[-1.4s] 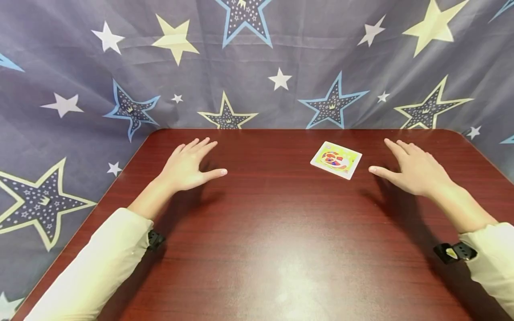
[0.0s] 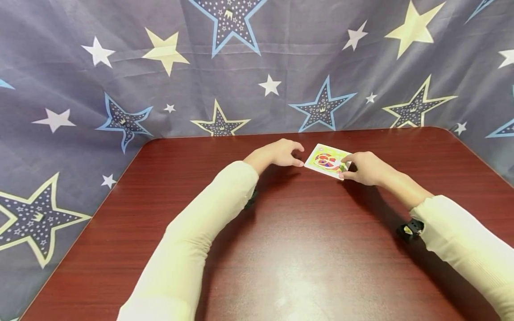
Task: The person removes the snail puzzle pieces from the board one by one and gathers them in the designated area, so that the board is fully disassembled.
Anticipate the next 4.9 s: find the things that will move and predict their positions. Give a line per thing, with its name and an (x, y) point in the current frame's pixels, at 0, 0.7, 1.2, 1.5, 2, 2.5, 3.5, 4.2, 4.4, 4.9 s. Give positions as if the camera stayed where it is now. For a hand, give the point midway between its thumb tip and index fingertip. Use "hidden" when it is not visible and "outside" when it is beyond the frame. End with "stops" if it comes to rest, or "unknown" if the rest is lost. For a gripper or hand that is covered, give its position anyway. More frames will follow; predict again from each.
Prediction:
white square snail puzzle board: (329, 162) (329, 161) (321, 166) (317, 169) (308, 176) (297, 189) (287, 217) (286, 223) stops
left hand: (298, 157) (313, 162) (304, 167) (299, 171) (289, 181) (278, 195) (267, 227) (266, 233) (264, 234) (261, 231)
right hand: (335, 168) (333, 170) (327, 174) (324, 176) (316, 183) (307, 196) (299, 226) (299, 231) (299, 232) (293, 230)

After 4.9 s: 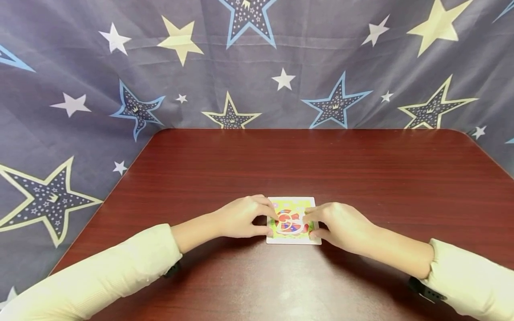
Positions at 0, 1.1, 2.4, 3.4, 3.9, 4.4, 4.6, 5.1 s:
yellow corner puzzle piece with pink spot: (276, 204) (276, 204) (277, 203) (277, 202) (269, 197) (243, 189) (233, 187) (218, 179)
left hand: (270, 226) (271, 205) (272, 202) (271, 200) (262, 192) (236, 184) (226, 182) (213, 174)
right hand: (302, 227) (285, 234) (288, 229) stops

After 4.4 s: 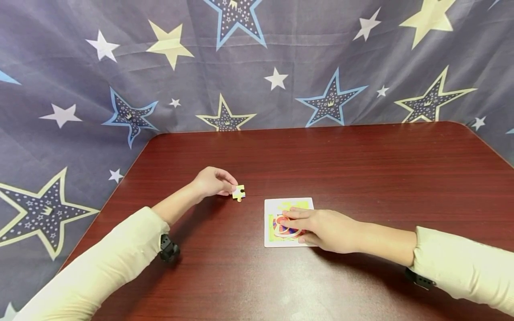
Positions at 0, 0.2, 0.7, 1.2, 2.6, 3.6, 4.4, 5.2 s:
white square snail puzzle board: (290, 222) (290, 222) (290, 222) (291, 220) (296, 220) (296, 213) (296, 209) (298, 209)
yellow corner puzzle piece with pink spot: (239, 192) (228, 190) (213, 183) (215, 183) (213, 183) (213, 183) hidden (214, 183)
left hand: (231, 187) (222, 185) (209, 178) (211, 180) (209, 180) (210, 180) (241, 178) (284, 196)
right hand: (285, 229) (285, 230) (285, 229) (286, 228) (290, 227) (290, 220) (291, 216) (301, 214)

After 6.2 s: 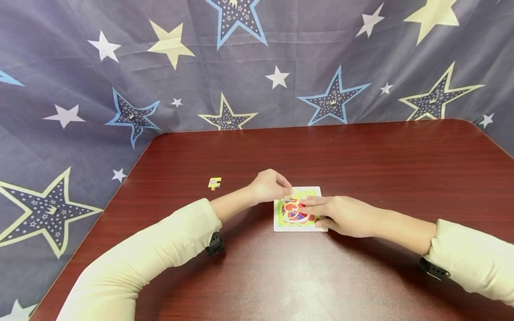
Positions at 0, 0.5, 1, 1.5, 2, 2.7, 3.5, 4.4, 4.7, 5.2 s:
yellow-green edge puzzle piece with two tabs: (297, 193) (297, 193) (294, 189) (270, 182) (247, 181) (241, 182) (236, 184) stops
left hand: (286, 193) (288, 192) (283, 185) (260, 180) (237, 178) (232, 180) (237, 177) (292, 193) (297, 197) (300, 194)

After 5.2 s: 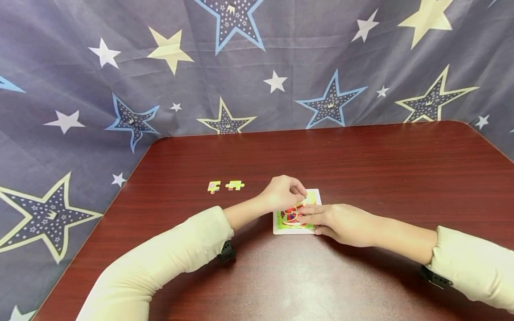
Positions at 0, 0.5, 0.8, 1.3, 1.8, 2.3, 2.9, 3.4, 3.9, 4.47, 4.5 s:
yellow-green corner puzzle piece: (310, 197) (309, 195) (312, 195) (315, 198) (309, 189) (283, 186) (262, 186) (260, 187) stops
left hand: (298, 196) (299, 193) (302, 192) (307, 193) (301, 183) (276, 179) (254, 178) (255, 185) (249, 180) (253, 185) (253, 185)

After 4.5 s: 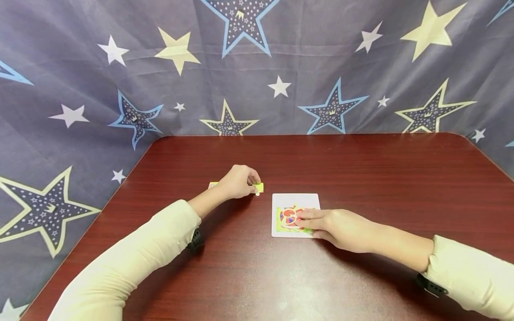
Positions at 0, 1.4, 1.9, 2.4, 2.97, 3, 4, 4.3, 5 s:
puzzle piece with red shell pattern: (284, 215) (284, 215) (281, 213) (281, 211) (282, 212) (282, 212) (281, 215) (282, 213) (277, 204)
left hand: (254, 187) (278, 213) (276, 214) (276, 213) (274, 212) (274, 212) (271, 218) (273, 216) (269, 206)
right hand: (300, 228) (298, 229) (287, 233) stops

